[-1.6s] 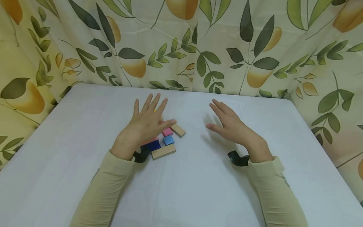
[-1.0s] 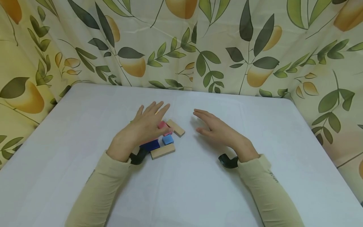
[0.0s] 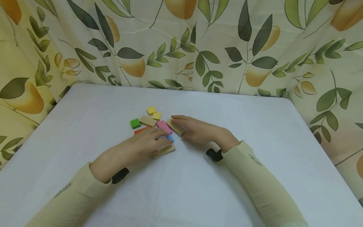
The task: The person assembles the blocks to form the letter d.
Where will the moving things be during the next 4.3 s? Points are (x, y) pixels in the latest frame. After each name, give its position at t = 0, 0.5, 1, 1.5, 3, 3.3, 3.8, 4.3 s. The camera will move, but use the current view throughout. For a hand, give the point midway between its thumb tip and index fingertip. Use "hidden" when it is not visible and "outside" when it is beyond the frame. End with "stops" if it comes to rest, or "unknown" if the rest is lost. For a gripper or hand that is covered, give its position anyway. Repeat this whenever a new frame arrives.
plain wooden rectangular block: (175, 127) (175, 128) (181, 128) (185, 128) (207, 127) (208, 127) stops
plain wooden rectangular block: (166, 151) hidden hidden hidden (195, 145) (197, 143) (199, 141) (198, 146)
left hand: (172, 147) (174, 153) (175, 153) (178, 151) (200, 145) (203, 143) (204, 145) (206, 146)
right hand: (184, 128) (180, 128) (186, 128) (191, 129) (211, 128) (212, 126) (214, 125) (215, 125)

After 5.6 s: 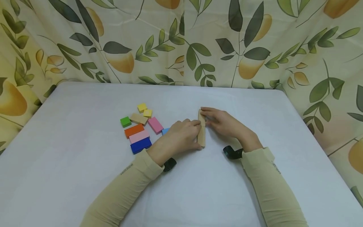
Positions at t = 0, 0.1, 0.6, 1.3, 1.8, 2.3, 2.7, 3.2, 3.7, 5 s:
plain wooden rectangular block: (202, 118) (202, 117) (200, 114) (199, 114) (199, 114) (199, 112) (199, 110) stops
plain wooden rectangular block: (201, 137) (202, 136) (201, 132) (199, 131) (200, 132) (201, 129) (200, 127) (201, 124) stops
bright pink rectangular block: (155, 125) (155, 125) (155, 125) (155, 125) (158, 126) (160, 127) (159, 127) (169, 126) (181, 134) (197, 147)
left hand: (207, 137) (208, 135) (207, 134) (192, 126) (177, 123) (165, 129) (165, 127) (176, 123) (191, 132) (205, 147)
right hand: (210, 117) (210, 117) (207, 122) stops

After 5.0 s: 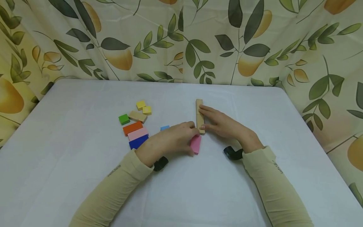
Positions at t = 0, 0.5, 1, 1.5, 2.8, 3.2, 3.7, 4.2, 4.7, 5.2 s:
bright pink rectangular block: (196, 144) (199, 142) (201, 142) (202, 142) (202, 137) (202, 134) stops
left hand: (204, 145) (204, 144) (206, 143) (207, 144) (206, 139) (204, 133) (184, 121) (160, 111) (149, 117) (149, 116)

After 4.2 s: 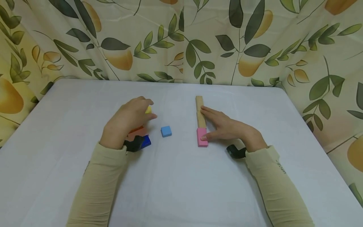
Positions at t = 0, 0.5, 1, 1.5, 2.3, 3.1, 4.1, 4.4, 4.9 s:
plain wooden rectangular block: (140, 117) (143, 117) (145, 118) (148, 116) (153, 113) (164, 121) (191, 145) (192, 146) (194, 150)
left hand: (160, 111) (149, 118) (149, 116) (147, 115) (157, 113) (168, 121) (200, 142) (201, 145) (201, 150)

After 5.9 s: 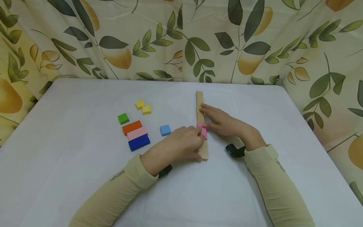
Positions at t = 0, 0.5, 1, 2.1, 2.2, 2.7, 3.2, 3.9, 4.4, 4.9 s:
light blue square block: (165, 130) (165, 130) (165, 130) (169, 128) (171, 127) (188, 118) (191, 115) stops
left hand: (207, 151) (209, 151) (208, 148) (178, 129) (179, 128) (195, 119) (198, 113) (200, 111) (184, 103) (161, 106)

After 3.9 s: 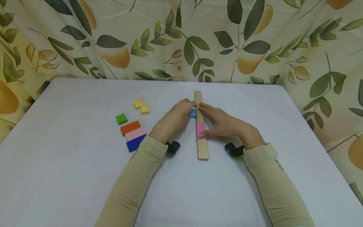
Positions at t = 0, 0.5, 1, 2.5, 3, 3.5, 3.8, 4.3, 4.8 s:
yellow square block: (145, 109) hidden hidden (168, 113) (179, 115) (184, 115) (186, 115) (185, 116) (183, 116)
left hand: (199, 111) (182, 103) (159, 106) (175, 113) (186, 114) (192, 114) (196, 115) (196, 115) (190, 109)

